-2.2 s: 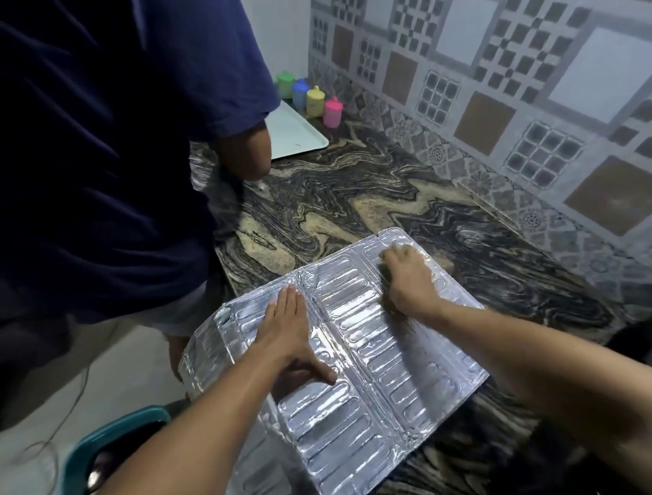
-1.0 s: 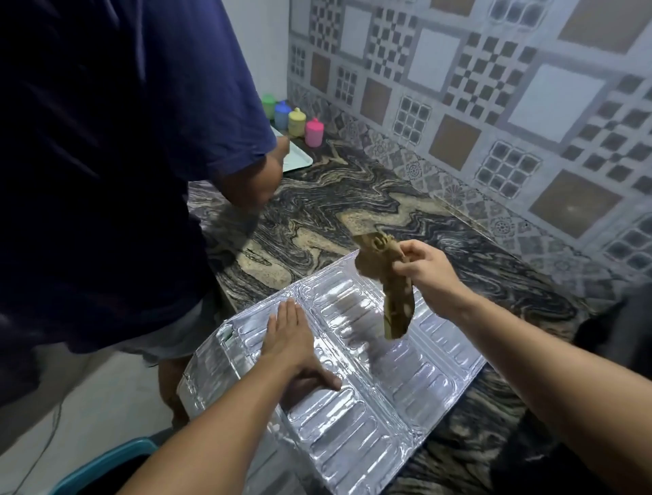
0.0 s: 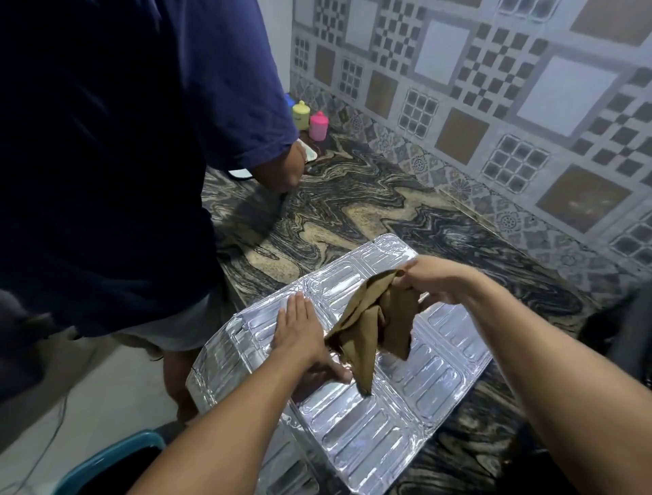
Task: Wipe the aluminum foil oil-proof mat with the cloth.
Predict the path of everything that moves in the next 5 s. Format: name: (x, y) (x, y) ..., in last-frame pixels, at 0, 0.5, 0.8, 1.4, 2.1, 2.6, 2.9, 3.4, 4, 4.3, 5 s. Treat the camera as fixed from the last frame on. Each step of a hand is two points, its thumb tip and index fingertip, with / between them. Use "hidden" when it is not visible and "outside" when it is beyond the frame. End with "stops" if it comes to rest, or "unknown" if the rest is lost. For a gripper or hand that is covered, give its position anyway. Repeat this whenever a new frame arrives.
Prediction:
brown cloth: (375, 322) (384, 320) (385, 315) (380, 321) (343, 287) (343, 270) (398, 255) (454, 298) (505, 327) (395, 383) (481, 344)
right hand: (396, 286)/(391, 292) (381, 269)/(397, 259) (368, 305)/(382, 314) (380, 294)/(389, 275) (337, 288)/(329, 267) (339, 277)/(342, 270) (392, 251)/(407, 244) (450, 309)/(464, 298) (497, 324)/(502, 318) (379, 378)/(378, 352) (479, 324)/(497, 306)

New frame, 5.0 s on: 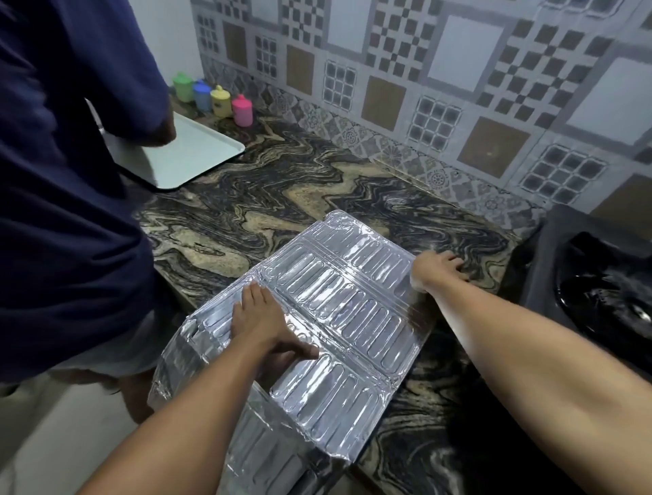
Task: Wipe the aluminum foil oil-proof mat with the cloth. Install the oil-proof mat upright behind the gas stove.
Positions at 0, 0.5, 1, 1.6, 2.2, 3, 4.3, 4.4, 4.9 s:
folding aluminum foil splash guard: (306, 343) (312, 343) (298, 355) (291, 348) (294, 376) (323, 265) outside outside outside
brown cloth: (425, 291) (421, 405) (419, 416) (428, 389) stops
left hand: (322, 352)/(260, 281) (286, 312)/(225, 272) (241, 294)/(217, 294) (257, 241)/(249, 236) (172, 318)/(170, 292) (52, 224)/(87, 218) (411, 106)/(408, 106) (458, 95)/(454, 105) (631, 94)/(613, 85)
right hand: (424, 275)/(438, 256) (420, 365)/(425, 346) (401, 378)/(414, 347) (325, 237)/(315, 185) (332, 155)/(325, 175) outside outside outside outside

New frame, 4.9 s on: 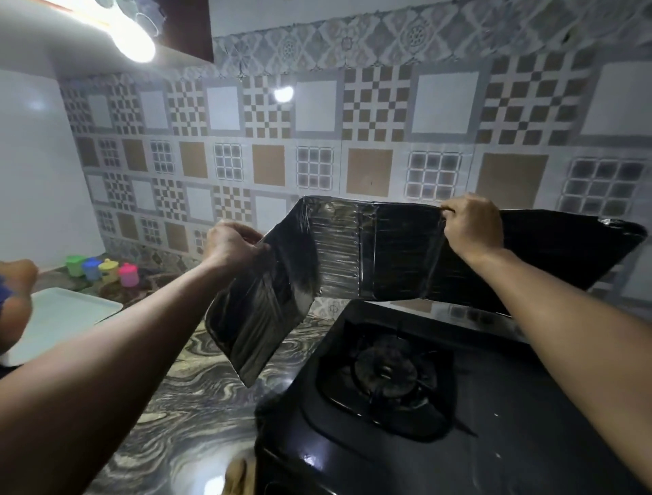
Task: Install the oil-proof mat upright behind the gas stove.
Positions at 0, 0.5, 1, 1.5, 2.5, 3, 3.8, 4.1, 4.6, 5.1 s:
folding aluminum foil splash guard: (385, 253) (412, 261) (421, 277) (423, 276) (419, 275) stops
left hand: (271, 245)/(265, 241) (323, 237)/(317, 238) (336, 276)/(327, 283) (341, 267)/(342, 286) (336, 262)/(326, 271) (339, 267)/(341, 283) (329, 270)/(315, 275) (303, 292)/(305, 291) (315, 289)/(310, 291) (313, 278)/(310, 283)
right hand: (447, 210)/(443, 210) (459, 215)/(455, 218) (469, 258)/(472, 252) (473, 259)/(470, 250) (465, 256)/(464, 256) (467, 256)/(468, 256) (483, 260)/(478, 251) (490, 262)/(484, 262) stops

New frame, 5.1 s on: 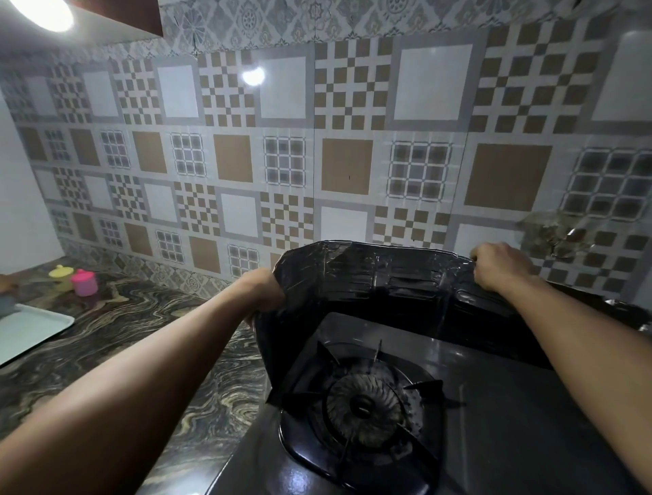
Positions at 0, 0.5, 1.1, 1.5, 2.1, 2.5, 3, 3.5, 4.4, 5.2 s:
folding aluminum foil splash guard: (400, 288) (401, 289) (420, 290) (421, 289) (420, 292) (416, 291) (412, 292) (401, 286) (400, 286) (414, 289)
left hand: (276, 297)/(273, 302) (278, 297)/(272, 301) (289, 296)/(287, 303) (309, 293)/(290, 293) (274, 300)/(267, 301) (281, 299)/(283, 301) (286, 302)/(283, 306) (274, 301)/(276, 307) (272, 302)/(275, 308) (312, 307)/(300, 326)
right hand: (485, 269)/(476, 267) (492, 271)/(478, 264) (518, 268)/(506, 260) (508, 275)/(500, 262) (510, 271)/(500, 265) (500, 269)/(488, 266) (356, 270)/(351, 232) (310, 279)/(304, 242) (306, 304)/(299, 241) (464, 261)/(458, 258)

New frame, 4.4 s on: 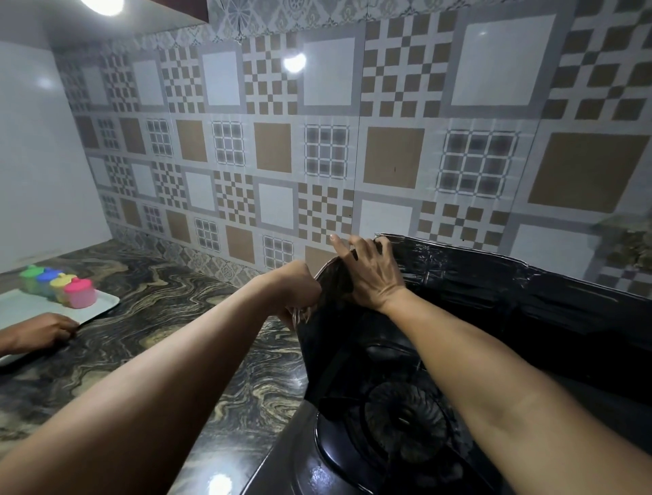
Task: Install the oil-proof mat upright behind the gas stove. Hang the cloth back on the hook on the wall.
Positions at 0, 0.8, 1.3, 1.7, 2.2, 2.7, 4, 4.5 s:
folding aluminum foil splash guard: (453, 291) (469, 296) (473, 297) (474, 301) (472, 314) (436, 351) stops
brown cloth: hidden hidden hidden hidden outside outside outside (278, 479)
left hand: (311, 300)/(314, 306) (354, 308)/(341, 327) (371, 305)/(329, 312) (361, 288)/(313, 296) (265, 309)/(260, 333) outside (106, 494)/(161, 487) (118, 484)/(158, 425)
right hand: (342, 302)/(338, 236) (524, 266)/(516, 262) (520, 271)/(517, 253) (511, 270)/(517, 248) (485, 321)/(491, 293) outside outside (264, 468)/(262, 458)

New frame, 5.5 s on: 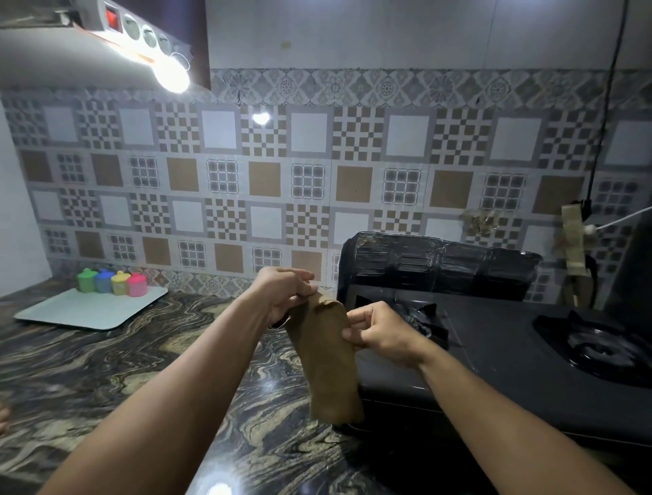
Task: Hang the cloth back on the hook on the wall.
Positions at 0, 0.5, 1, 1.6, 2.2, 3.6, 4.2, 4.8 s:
brown cloth: (326, 357) (348, 376) (365, 391) (350, 392) (365, 335) (502, 298) (486, 276) (475, 252)
left hand: (314, 292)/(313, 280) (335, 312)/(331, 316) (331, 319)/(333, 331) (340, 331)/(348, 340) (294, 313)/(305, 318) (469, 268)/(468, 255) (475, 244)/(483, 247) (475, 235)/(473, 228)
right hand: (342, 337)/(330, 330) (341, 333)/(339, 322) (349, 358)/(336, 337) (346, 333)/(345, 338) (424, 300)/(410, 303) (548, 280)/(551, 275) (539, 255)/(520, 256) (505, 239)/(489, 226)

